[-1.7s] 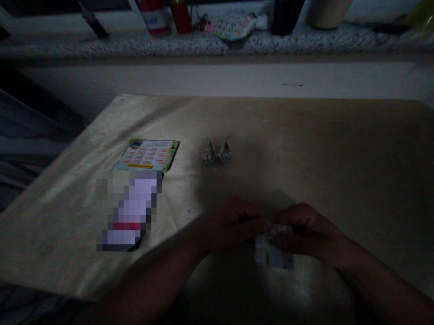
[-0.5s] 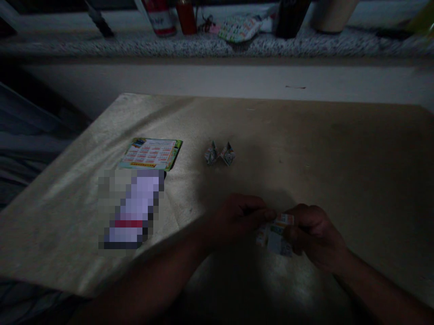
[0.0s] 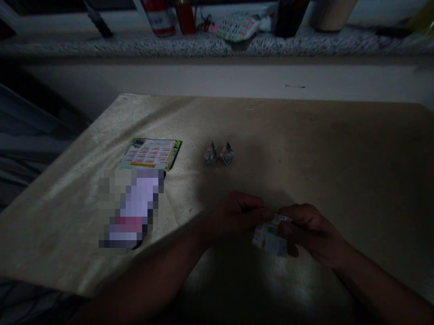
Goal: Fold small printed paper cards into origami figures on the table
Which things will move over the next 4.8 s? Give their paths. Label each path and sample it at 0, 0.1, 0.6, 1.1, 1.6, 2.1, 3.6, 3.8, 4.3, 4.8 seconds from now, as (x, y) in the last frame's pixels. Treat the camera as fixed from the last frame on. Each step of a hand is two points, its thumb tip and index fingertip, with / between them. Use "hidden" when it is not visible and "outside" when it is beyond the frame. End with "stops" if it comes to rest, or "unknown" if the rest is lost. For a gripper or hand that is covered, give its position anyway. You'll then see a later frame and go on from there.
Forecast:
small folded printed paper card: (272, 236) (270, 232) (268, 229) (270, 219) (266, 211) (265, 200) (270, 196) (266, 188) (268, 192) (273, 201)
left hand: (276, 215)/(259, 228) (272, 212)/(257, 226) (271, 212)/(254, 226) (268, 206)/(254, 221) (265, 201)/(252, 218) (260, 190)/(254, 205) (268, 202)/(268, 215) (263, 195)/(264, 206) (256, 191)/(256, 175) (260, 196)/(263, 194)
right hand: (278, 228)/(282, 249) (277, 218)/(282, 240) (275, 213)/(286, 236) (276, 209)/(284, 227) (273, 212)/(276, 216) (272, 210)/(270, 194) (303, 187)/(288, 202) (279, 209)/(282, 192) (287, 204)/(280, 196) (287, 207)/(281, 202)

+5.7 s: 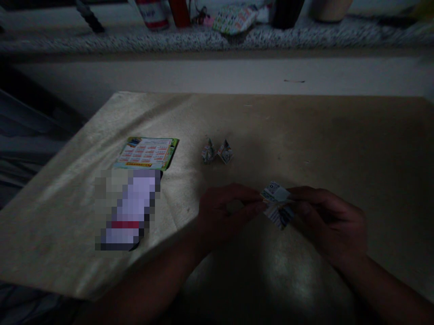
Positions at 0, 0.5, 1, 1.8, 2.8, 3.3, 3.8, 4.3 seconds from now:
small folded printed paper card: (277, 205) (274, 207) (274, 211) (275, 214) (273, 217) (276, 214) (273, 214) (270, 214)
left hand: (266, 207)/(264, 204) (265, 202)/(263, 207) (266, 203)/(259, 213) (266, 205)/(245, 215) (272, 201)/(273, 210) (270, 205)/(273, 211) (269, 205)/(272, 210) (267, 203)/(268, 209)
right hand: (294, 204)/(290, 201) (285, 200)/(286, 204) (280, 203)/(285, 209) (281, 202)/(287, 212) (277, 205)/(285, 216) (267, 215)/(272, 221) (270, 215)/(272, 224) (272, 213)/(272, 223)

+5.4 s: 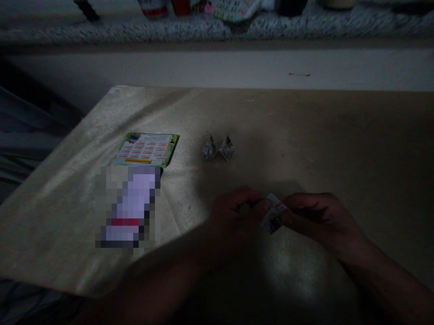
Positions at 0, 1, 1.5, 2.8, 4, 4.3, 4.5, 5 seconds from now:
small folded printed paper card: (273, 213) (286, 208) (290, 207) (287, 222) (283, 198) (284, 195) (282, 196) (277, 199)
left hand: (270, 202)/(270, 208) (281, 211)/(275, 215) (276, 209)/(270, 211) (286, 219)/(282, 223) (275, 214)/(275, 210) (271, 205)/(270, 201) (269, 205)/(267, 206) (267, 206)/(259, 214)
right hand: (277, 217)/(274, 221) (280, 211)/(282, 218) (284, 207)/(285, 216) (294, 224)/(282, 215) (299, 213)/(302, 211) (300, 209)/(302, 207) (295, 206)/(300, 209) (291, 203)/(297, 216)

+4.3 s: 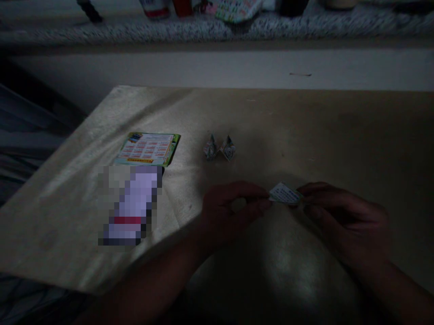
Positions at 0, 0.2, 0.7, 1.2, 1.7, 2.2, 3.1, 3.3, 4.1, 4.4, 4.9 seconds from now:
small folded printed paper card: (284, 194) (282, 195) (277, 198) (278, 203) (278, 204) (284, 208) (276, 205) (283, 208) (283, 205) (286, 203) (289, 201)
left hand: (272, 204)/(270, 200) (269, 204)/(268, 206) (268, 205)/(260, 213) (281, 204)/(278, 202) (275, 200)/(278, 210) (278, 206)/(277, 215) (273, 201)/(271, 209) (277, 204)/(278, 213) (280, 217)/(279, 222) (283, 214)/(275, 221) (279, 207)/(271, 217)
right hand: (300, 208)/(303, 206) (296, 205)/(301, 208) (291, 202)/(297, 215) (286, 207)/(294, 219) (280, 207)/(286, 210) (275, 216)/(277, 223) (280, 215)/(282, 227) (276, 215)/(280, 229) (279, 213)/(284, 224) (280, 210)/(284, 221) (284, 208)/(290, 222)

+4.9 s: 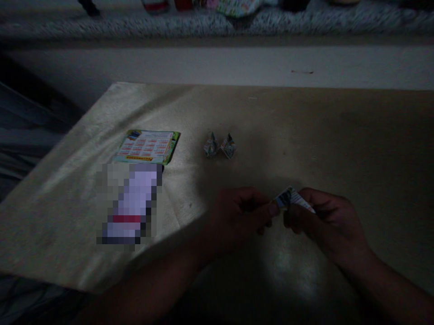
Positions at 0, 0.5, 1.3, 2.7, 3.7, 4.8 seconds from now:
small folded printed paper card: (291, 200) (292, 199) (287, 196) (286, 215) (294, 226) (282, 212)
left hand: (280, 206)/(272, 215) (280, 203)/(274, 215) (277, 209)/(280, 194) (281, 207)/(281, 201) (293, 232)/(285, 212) (275, 222)/(286, 217)
right hand: (285, 206)/(291, 221) (286, 205)/(293, 221) (287, 202)/(286, 192) (287, 209)/(287, 208) (277, 224)/(296, 225) (284, 224)/(281, 226)

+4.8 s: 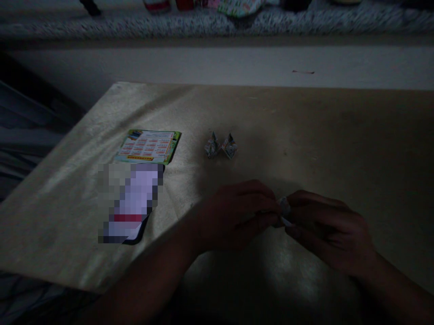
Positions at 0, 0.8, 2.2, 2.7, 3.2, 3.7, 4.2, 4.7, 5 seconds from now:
small folded printed paper card: (283, 212) (280, 205) (277, 220) (282, 218) (280, 220) (278, 216) (280, 217) (288, 231) (292, 219)
left hand: (276, 222)/(287, 218) (284, 213)/(277, 213) (284, 215)/(262, 208) (288, 215)/(281, 206) (286, 214)/(287, 220) (283, 210)/(286, 210) (281, 212)/(285, 213) (290, 223)/(291, 217) (304, 229)/(296, 236)
right hand: (285, 224)/(282, 227) (286, 211)/(289, 208) (280, 220)/(283, 215) (284, 217)/(288, 216) (284, 218)/(290, 220) (281, 214)/(282, 225) (284, 209)/(289, 226) (285, 218)/(299, 241) (294, 206)/(301, 234)

